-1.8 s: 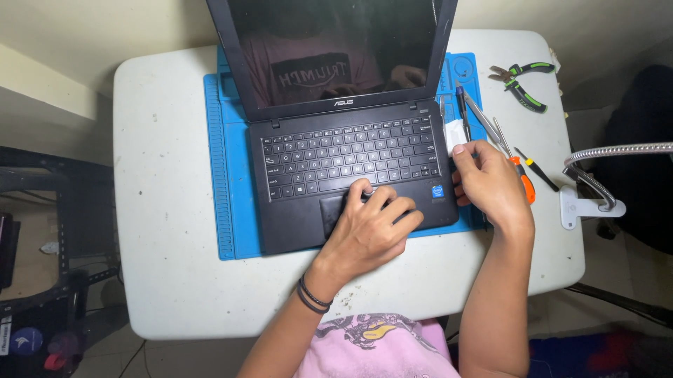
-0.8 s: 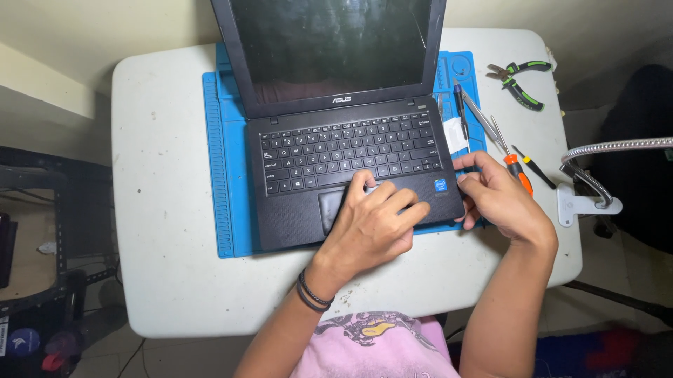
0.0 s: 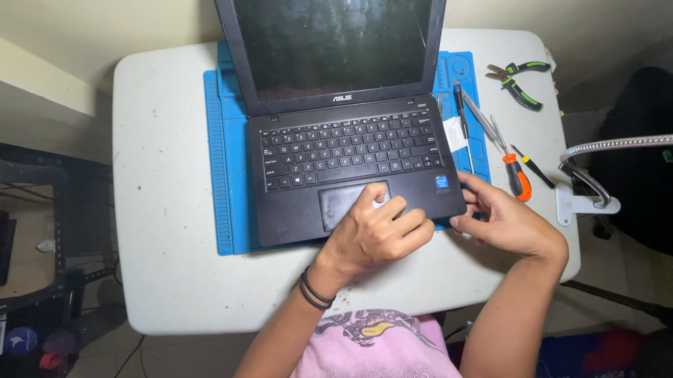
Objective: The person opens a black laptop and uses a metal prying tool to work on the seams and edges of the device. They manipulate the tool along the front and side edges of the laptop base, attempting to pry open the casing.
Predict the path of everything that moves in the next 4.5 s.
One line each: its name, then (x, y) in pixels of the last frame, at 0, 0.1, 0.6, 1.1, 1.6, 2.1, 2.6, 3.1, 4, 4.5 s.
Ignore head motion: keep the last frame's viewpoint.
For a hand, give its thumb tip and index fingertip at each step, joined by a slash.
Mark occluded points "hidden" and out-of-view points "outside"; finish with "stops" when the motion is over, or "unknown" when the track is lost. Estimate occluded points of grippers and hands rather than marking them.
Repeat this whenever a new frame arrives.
metal prying tool: (441, 111) (441, 111) (441, 111) (441, 111) (444, 105) (447, 115) (469, 133) (468, 140) (467, 187) (464, 177)
left hand: (413, 208)/(412, 230) (417, 209)/(417, 228) (437, 201)/(441, 220) (395, 132)/(387, 95) (397, 132)/(394, 103) (401, 136)/(394, 105) (431, 223)/(444, 179) (435, 207)/(444, 204) (453, 200)/(456, 209) (417, 208)/(420, 216)
right hand: (453, 220)/(438, 180) (449, 220)/(434, 193) (462, 219)/(463, 212) (453, 189)/(457, 185) (453, 120)/(454, 126) (444, 125)/(443, 124) (446, 140)/(448, 138) (455, 141)/(446, 152) (480, 193)/(469, 207) (455, 177)/(454, 183)

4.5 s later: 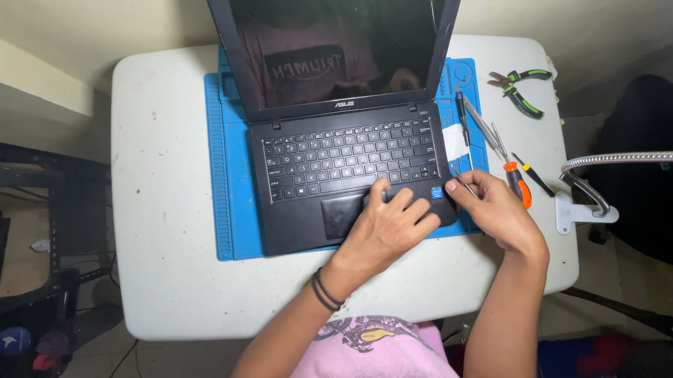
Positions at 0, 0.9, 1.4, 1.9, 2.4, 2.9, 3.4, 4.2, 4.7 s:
metal prying tool: (466, 187) (445, 239) (436, 250) (454, 246) (478, 245) (478, 244) (478, 227) (479, 225) (464, 206)
left hand: (419, 217)/(421, 225) (356, 212)/(364, 235) (360, 221)/(365, 231) (360, 224)/(365, 230) (363, 221)/(367, 229) (391, 235)/(406, 208) (453, 232)/(462, 204) (452, 226)/(457, 209) (440, 219)/(446, 216)
right hand: (456, 186)/(455, 192) (456, 243)/(451, 243) (444, 255)/(452, 262) (464, 249)/(471, 261) (486, 245)/(493, 262) (487, 243)/(492, 262) (487, 229)/(493, 245) (485, 225)/(487, 239) (475, 208)/(469, 215)

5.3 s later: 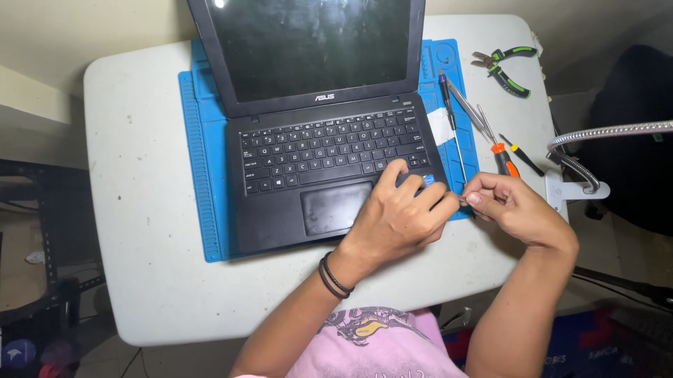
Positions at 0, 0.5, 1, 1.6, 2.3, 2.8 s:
metal prying tool: (465, 200) (458, 191) (446, 158) (445, 151) (452, 132) hidden
left hand: (427, 197)/(435, 206) (423, 196)/(434, 213) (442, 208)/(444, 202) (446, 204)/(446, 215) (422, 203)/(420, 221) (404, 215)/(409, 195)
right hand: (466, 195)/(470, 210) (462, 189)/(463, 201) (453, 152)/(452, 161) (449, 149)/(444, 155) (455, 141)/(454, 139) (417, 131)/(425, 128)

